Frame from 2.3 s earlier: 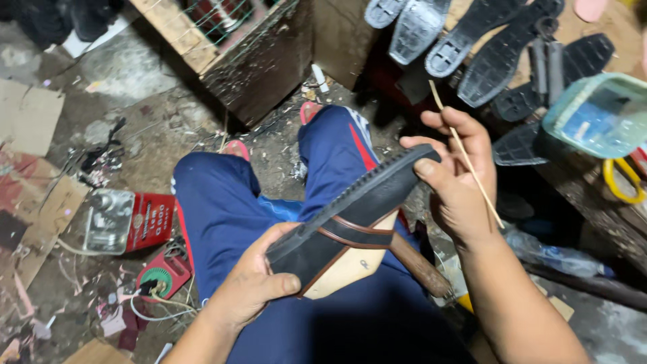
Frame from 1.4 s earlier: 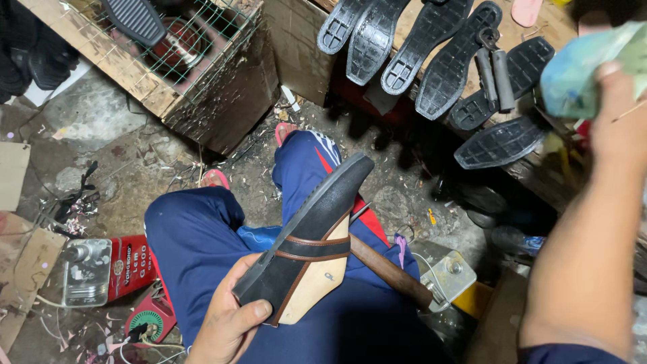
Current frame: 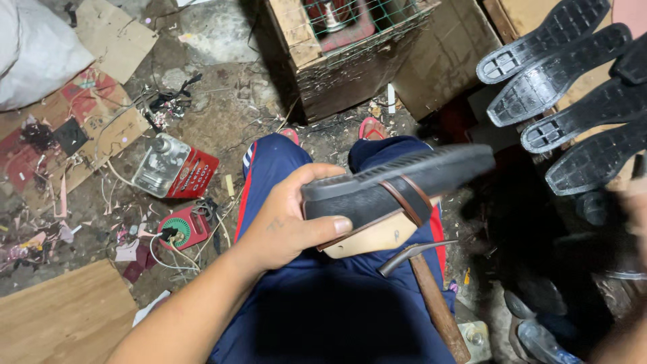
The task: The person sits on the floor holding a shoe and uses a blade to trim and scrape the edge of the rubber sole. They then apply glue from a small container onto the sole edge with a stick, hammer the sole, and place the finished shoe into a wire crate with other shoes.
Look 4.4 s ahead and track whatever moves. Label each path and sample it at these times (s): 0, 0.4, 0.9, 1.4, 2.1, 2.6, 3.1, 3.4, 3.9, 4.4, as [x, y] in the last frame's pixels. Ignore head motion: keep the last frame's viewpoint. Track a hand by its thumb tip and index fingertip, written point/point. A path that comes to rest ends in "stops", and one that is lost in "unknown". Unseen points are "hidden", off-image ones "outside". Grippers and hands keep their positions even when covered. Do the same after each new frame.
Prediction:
black shoe with brown strap on a last: [389, 199] [401, 237] [370, 213] [358, 217] [346, 211] [359, 225] [338, 218] [320, 209] [317, 214] [319, 217]
left hand: [346, 226]/[346, 178] [313, 205]/[348, 182] [279, 165]/[306, 193] [274, 168]/[297, 161] [258, 177]/[282, 160] [303, 193]/[335, 197] [272, 188]/[294, 172] [252, 193]/[251, 155] [270, 207]/[248, 157] [286, 218]/[262, 162]

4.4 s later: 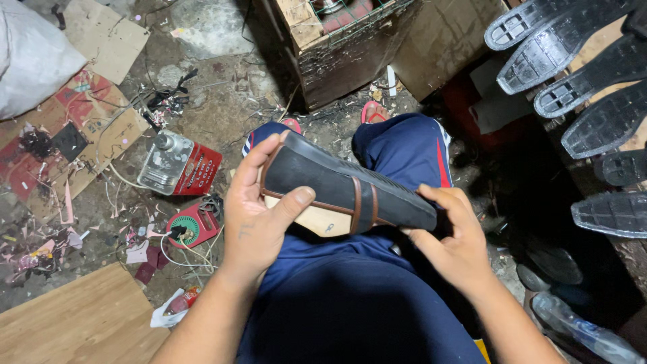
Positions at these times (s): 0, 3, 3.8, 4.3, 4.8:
black shoe with brown strap on a last: [342, 192] hidden outside outside outside
left hand: [311, 194]/[281, 139] [299, 129]/[297, 121] outside [328, 99]/[305, 83] [320, 99]/[301, 92]

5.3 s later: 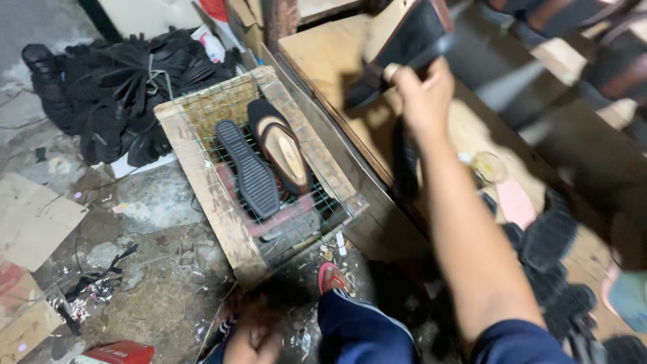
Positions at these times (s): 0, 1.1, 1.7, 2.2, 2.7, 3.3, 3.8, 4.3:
black shoe with brown strap on a last: [402, 49] [487, 82] hidden hidden hidden hidden hidden hidden
wooden-handled hammer: outside outside outside outside outside [392, 150] [406, 156] [406, 156]
left hand: [271, 293]/[261, 282] [249, 330]/[253, 290] [241, 362]/[230, 343] [237, 363]/[232, 348] outside/[216, 355] outside/[206, 354] outside outside/[196, 360]
right hand: [393, 72]/[404, 60] [550, 123]/[573, 84] unknown

